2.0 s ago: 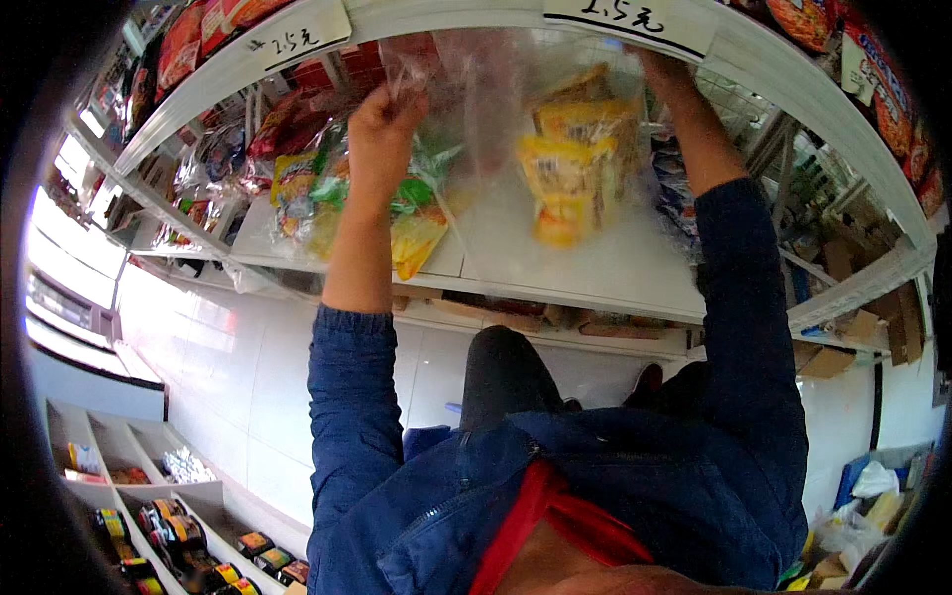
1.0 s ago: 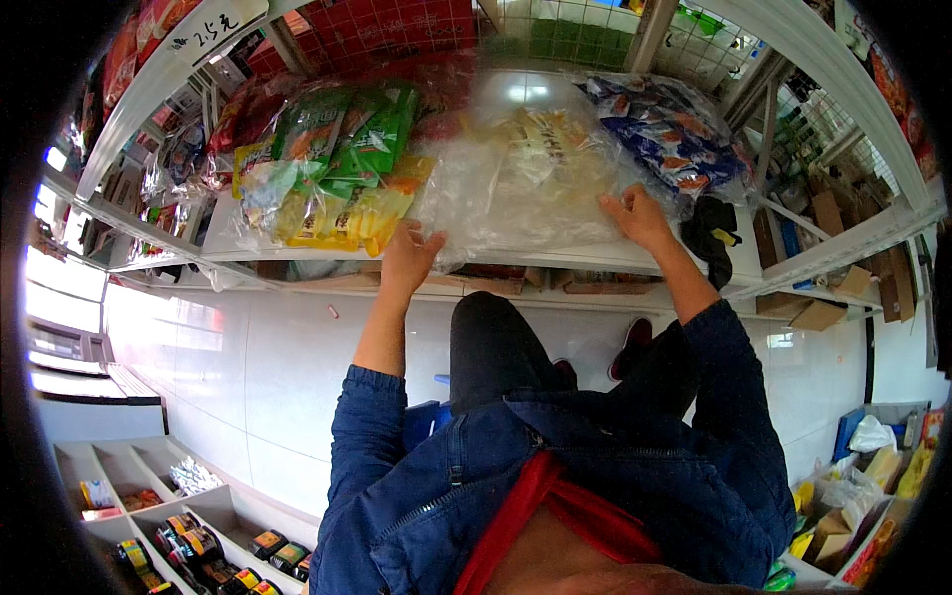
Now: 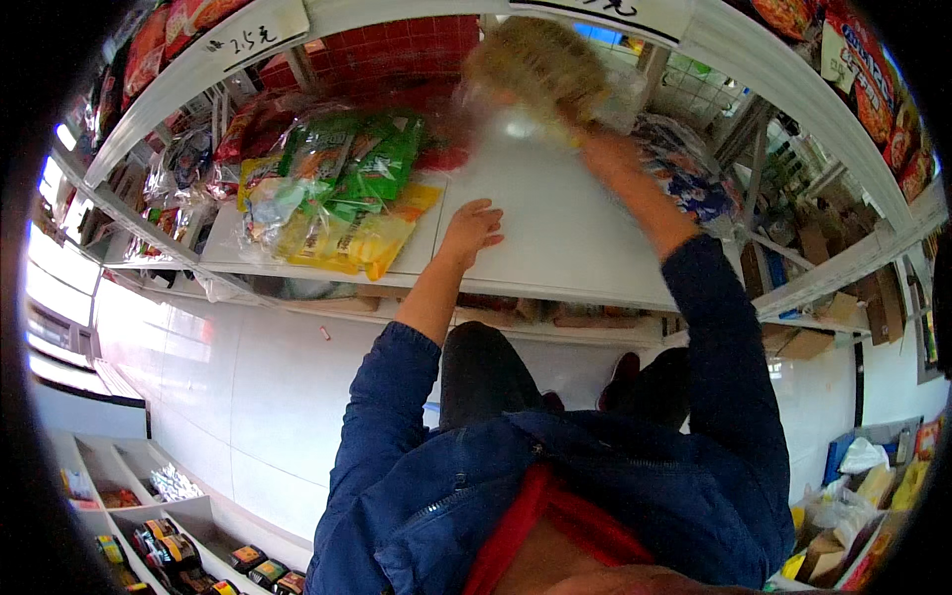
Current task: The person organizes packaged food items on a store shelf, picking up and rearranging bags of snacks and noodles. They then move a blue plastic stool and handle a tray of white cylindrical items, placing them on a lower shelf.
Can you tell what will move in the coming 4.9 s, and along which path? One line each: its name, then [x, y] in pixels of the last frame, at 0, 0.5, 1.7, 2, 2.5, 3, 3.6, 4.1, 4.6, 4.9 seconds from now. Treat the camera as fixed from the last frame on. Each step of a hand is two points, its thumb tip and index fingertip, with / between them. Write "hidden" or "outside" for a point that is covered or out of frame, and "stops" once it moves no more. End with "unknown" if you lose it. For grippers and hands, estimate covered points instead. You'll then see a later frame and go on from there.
clear bag of yellow snack packets: [543, 77] [531, 136] [539, 133] stops
clear bag of blue snack packets: [684, 171] [684, 171] [684, 171] [681, 183] [676, 215] [654, 221] [671, 227] [655, 223] [653, 249] [639, 255]
black and yellow cleaning cloth: [702, 264] [702, 264] [709, 264] [757, 305] [649, 253] [741, 228] [639, 180] [720, 224] [635, 213] [666, 199]
left hand: [500, 215]/[491, 202] [494, 249]/[481, 212] [671, 229]/[663, 238] [650, 260]/[646, 251] [586, 304]/[584, 299] [566, 220]/[570, 200] [590, 242]/[579, 234] [614, 278]/[611, 264] [645, 341]/[638, 319] [636, 335]/[629, 321]
right hand: [585, 144]/[576, 113] [574, 194]/[557, 147] [692, 267]/[709, 254] [765, 291]/[767, 289] [647, 266]/[653, 247] [749, 221]/[744, 219] [625, 188]/[625, 175] [719, 217]/[721, 219] [620, 214]/[620, 192] [660, 163]/[669, 166]

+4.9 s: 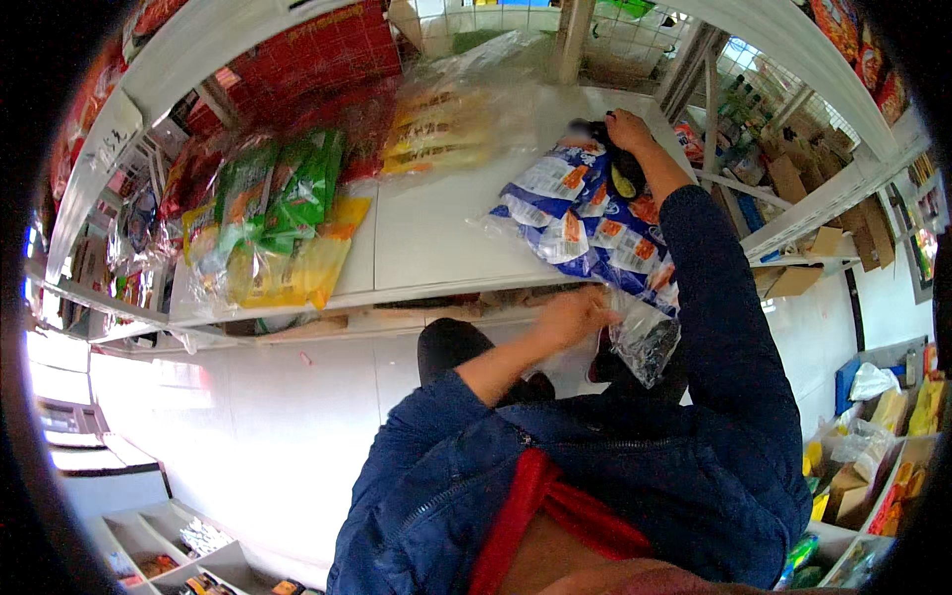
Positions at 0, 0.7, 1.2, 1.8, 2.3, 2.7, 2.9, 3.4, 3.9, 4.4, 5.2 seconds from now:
clear bag of blue snack packets: [592, 223] [615, 211] [615, 215] [541, 173] [478, 178] [469, 195] [467, 194] [478, 190] [475, 202] stops
black and yellow cleaning cloth: [613, 156] [497, 242] [601, 360] [689, 150] [372, 148] [439, 119] [442, 123] [507, 105] [497, 95] [551, 118] [472, 174]
left hand: [604, 309]/[594, 294] [451, 234]/[444, 210] [502, 231]/[492, 216] [369, 151]/[392, 125] [339, 228]/[335, 233] [344, 219]/[343, 229] [391, 206]/[367, 207] [405, 215]/[372, 195] [399, 226]/[374, 202] [405, 228]/[377, 205] [404, 235]/[382, 224]
right hand: [603, 119]/[615, 119] [504, 289]/[502, 273] [662, 329]/[633, 322] [714, 73]/[706, 72] [358, 202]/[339, 186] [425, 125]/[407, 117] [429, 127]/[407, 121] [526, 109]/[508, 109] [477, 102]/[463, 72] [544, 128]/[530, 115] [485, 207]/[471, 177]

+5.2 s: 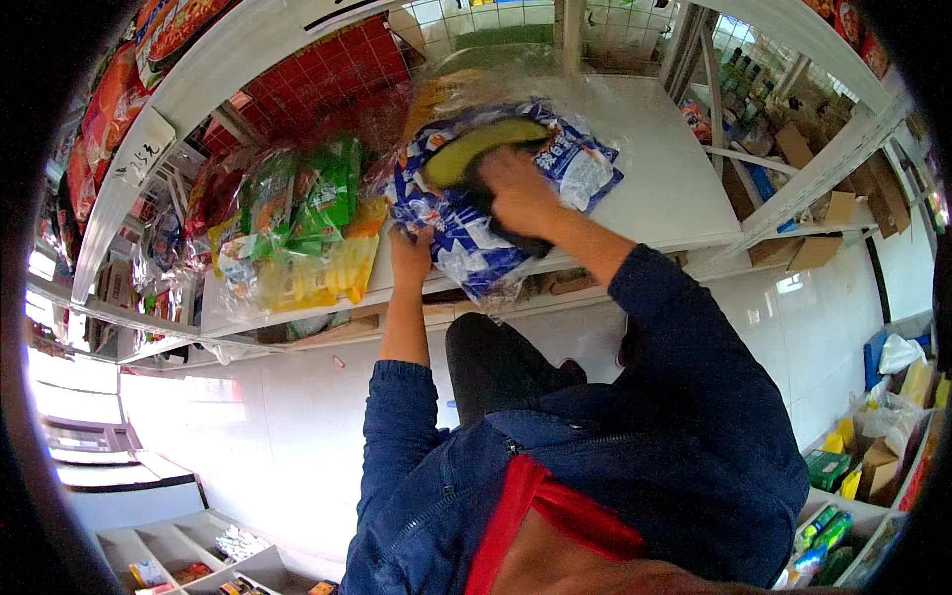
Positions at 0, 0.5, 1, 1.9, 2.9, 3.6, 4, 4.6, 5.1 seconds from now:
clear bag of blue snack packets: [495, 196] [494, 190] [478, 188] [481, 187] [474, 190] [473, 192] stops
black and yellow cleaning cloth: [488, 167] [621, 194] [703, 204] [574, 111] [652, 207] [423, 316] [550, 238] [479, 193] [569, 124]
left hand: [428, 232]/[406, 223] [423, 223]/[406, 217] [377, 211]/[364, 208] [386, 235]/[373, 229] [418, 281]/[406, 274] [448, 324]/[452, 317] [446, 319]/[454, 319] [469, 340]/[478, 343] [457, 344]/[458, 343]
right hand: [503, 197]/[487, 170] [629, 198]/[630, 175] [699, 202]/[702, 183] [562, 115]/[558, 108] [669, 177]/[658, 178] [445, 330]/[429, 314] [568, 239]/[565, 230] [466, 214]/[454, 191] [550, 86]/[554, 67]

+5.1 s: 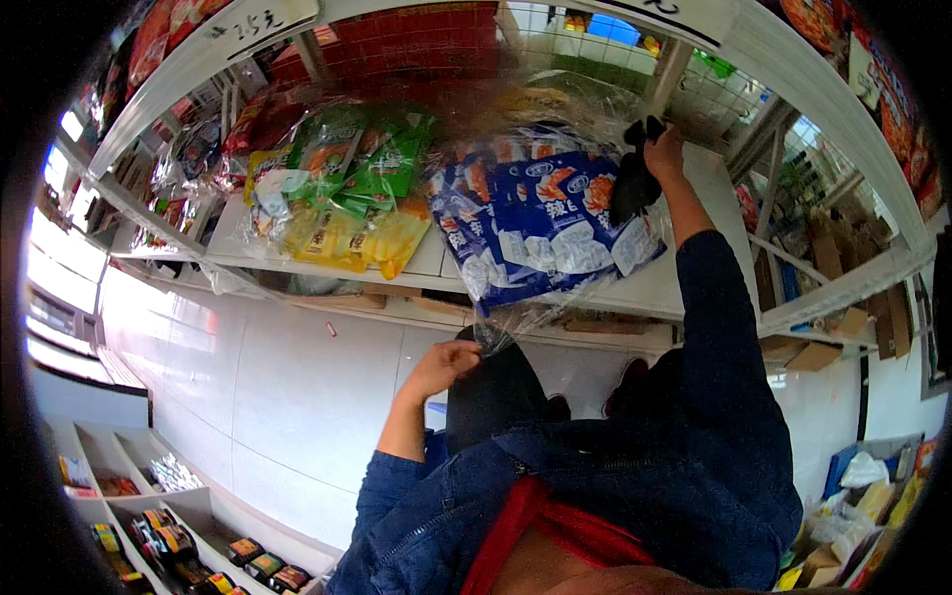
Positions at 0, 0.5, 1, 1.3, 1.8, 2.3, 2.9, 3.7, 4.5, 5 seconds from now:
clear bag of blue snack packets: [538, 216] [534, 224] [527, 221] [532, 220] [541, 219] [557, 222] [559, 225] [559, 225] [559, 225] [570, 224]
black and yellow cleaning cloth: [637, 176] [456, 170] [567, 144] [608, 132] [611, 169] [673, 197] [485, 169] [484, 287] [731, 282] [731, 282]
left hand: [473, 352]/[473, 351] [485, 249]/[462, 218] [481, 255]/[452, 225] unknown
right hand: [631, 134]/[640, 118] [480, 176]/[453, 173] [577, 146]/[560, 134] [632, 130]/[618, 119] [627, 195]/[610, 171] [688, 174]/[701, 148] [518, 189]/[511, 162] [503, 313]/[480, 306] [690, 202]/[705, 192] [627, 140]/[636, 140]

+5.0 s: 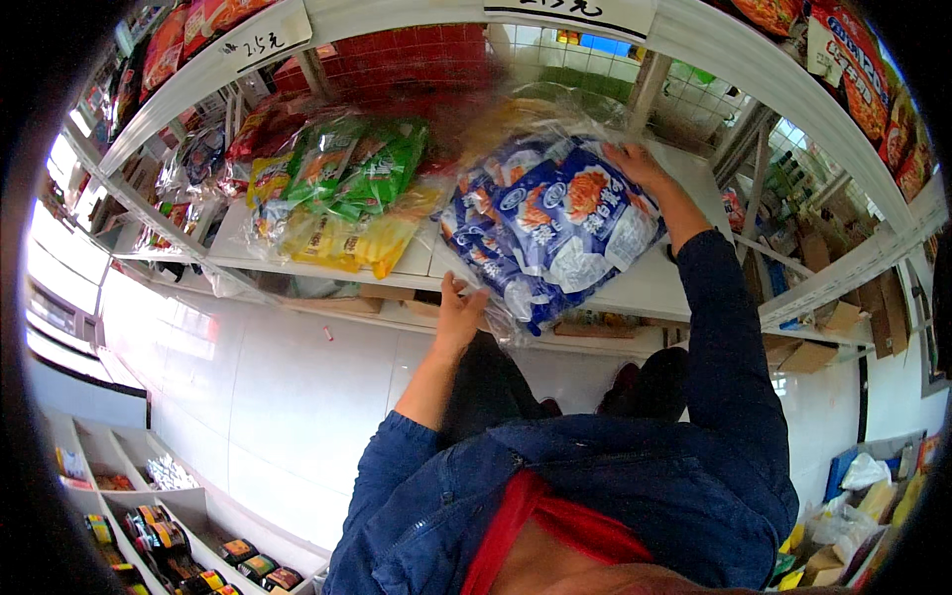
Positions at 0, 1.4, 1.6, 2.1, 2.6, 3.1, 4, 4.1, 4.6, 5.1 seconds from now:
clear bag of yellow snack packets: [521, 116] [521, 116] [521, 116] [521, 116] [521, 116] [521, 116] [527, 136] [523, 140] [496, 253] [510, 253]
clear bag of blue snack packets: [547, 226] [540, 296] [562, 195] [551, 277] [555, 266] [688, 200] stops
left hand: [484, 292]/[450, 274] [446, 358]/[454, 343] [408, 153]/[413, 159] [448, 367]/[454, 350] [491, 321]/[494, 315] [631, 229]/[623, 203] [539, 183]/[557, 165] [530, 178]/[548, 164] [406, 310]/[388, 293] [430, 316]/[441, 316]
right hand: [603, 145]/[614, 146] [623, 374]/[611, 382] [712, 199]/[693, 192] [648, 355]/[637, 359] [630, 320]/[623, 318] [757, 246]/[755, 237] [592, 192]/[604, 172] [596, 189]/[610, 170] [594, 216]/[600, 221] [644, 216]/[638, 205]

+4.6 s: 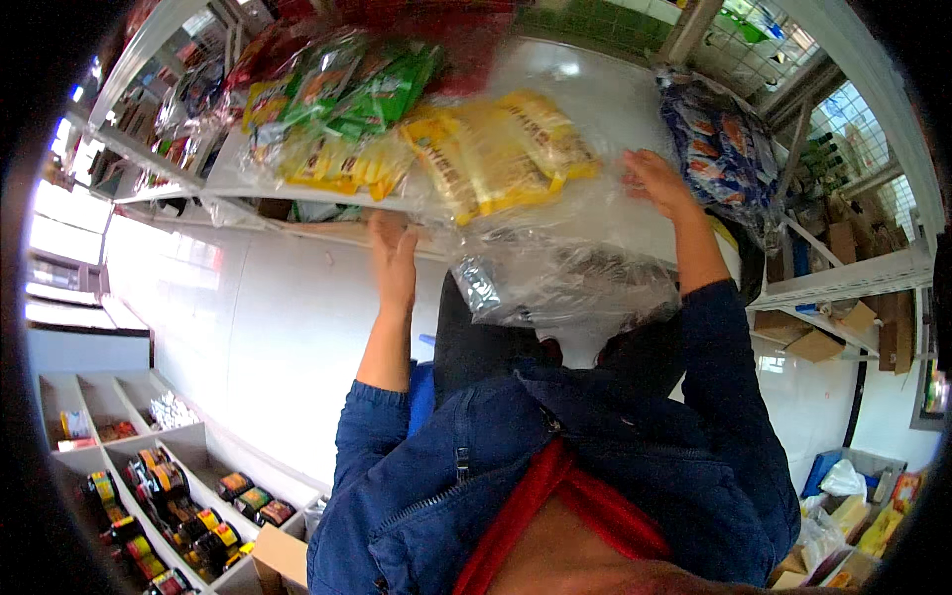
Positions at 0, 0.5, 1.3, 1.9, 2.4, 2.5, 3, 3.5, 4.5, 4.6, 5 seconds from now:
clear bag of yellow snack packets: [513, 178] [527, 182] [534, 61] [547, 65] [560, 182] [553, 184] [555, 183] [594, 45] [588, 80] [586, 77] [574, 84]
left hand: [409, 233]/[391, 214] [433, 241]/[446, 242] [350, 32]/[356, 30] [368, 34]/[372, 41] [407, 239]/[413, 232] [441, 242]/[447, 239] [434, 228]/[451, 236] [483, 61]/[480, 47] [562, 124]/[557, 78] [563, 117]/[555, 71] [511, 140]/[517, 123]
right hand: [625, 153]/[631, 160] [681, 163]/[675, 151] [724, 27]/[722, 24] [728, 64]/[715, 53] [702, 226]/[695, 226] [688, 222]/[685, 225] [656, 226]/[658, 228] [681, 103]/[702, 88] [656, 152]/[677, 121] [659, 148]/[678, 116] [602, 132]/[600, 148]

